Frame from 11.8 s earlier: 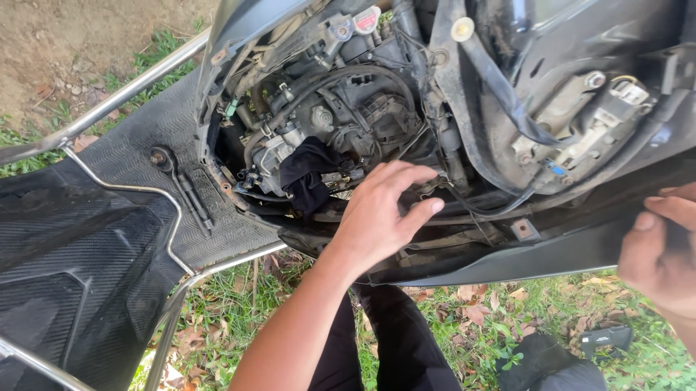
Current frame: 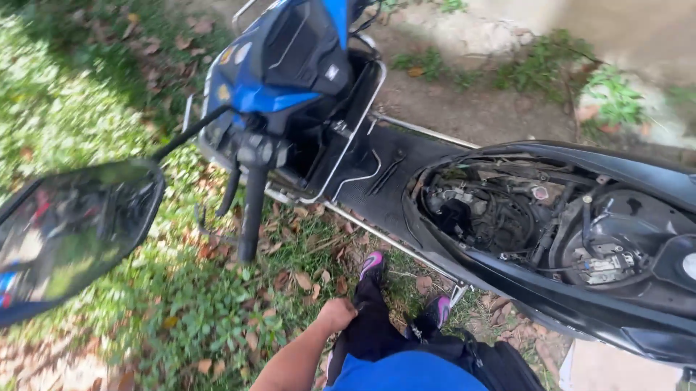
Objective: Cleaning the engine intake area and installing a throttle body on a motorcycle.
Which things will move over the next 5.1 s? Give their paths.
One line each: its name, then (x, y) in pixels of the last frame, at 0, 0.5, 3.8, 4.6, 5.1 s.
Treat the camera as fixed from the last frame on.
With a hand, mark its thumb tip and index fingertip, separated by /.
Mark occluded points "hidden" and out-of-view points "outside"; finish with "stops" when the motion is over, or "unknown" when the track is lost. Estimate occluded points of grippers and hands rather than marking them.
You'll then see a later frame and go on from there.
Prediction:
left hand: (354, 308)/(353, 313) (373, 250)/(373, 252) (389, 196)/(386, 194) (458, 214)/(462, 206) (407, 303)/(404, 304)
right hand: (574, 372)/(565, 376) (535, 271)/(539, 268) (525, 301)/(530, 301) (512, 261)/(524, 267) (515, 259)/(537, 254)

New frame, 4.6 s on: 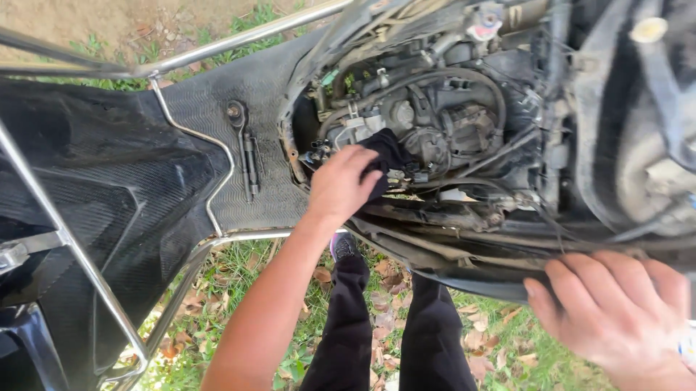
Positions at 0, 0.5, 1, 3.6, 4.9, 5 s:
left hand: (378, 175)/(376, 153) (398, 345)/(395, 340) outside outside outside outside
right hand: (526, 281)/(552, 267) (535, 293)/(577, 255) outside outside outside outside

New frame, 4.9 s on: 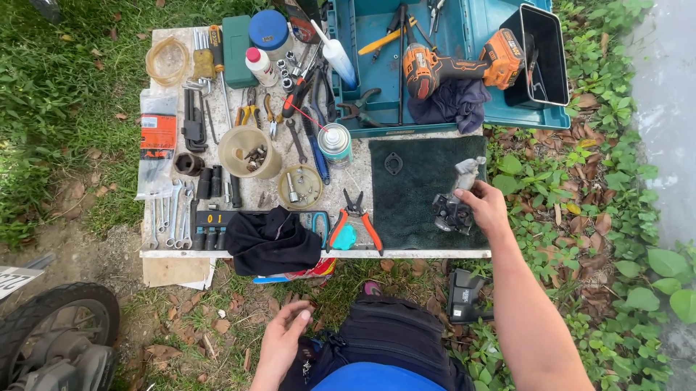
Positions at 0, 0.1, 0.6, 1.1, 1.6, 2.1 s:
silver metal throttle body: (459, 198) (456, 197) (441, 192) (425, 210) hidden hidden
left hand: (307, 313)/(310, 304) (317, 303)/(318, 294) (306, 310)/(303, 300) outside outside outside
right hand: (456, 192)/(461, 185) (451, 193)/(458, 188) (435, 183)/(449, 191) (333, 286)/(330, 278) outside outside

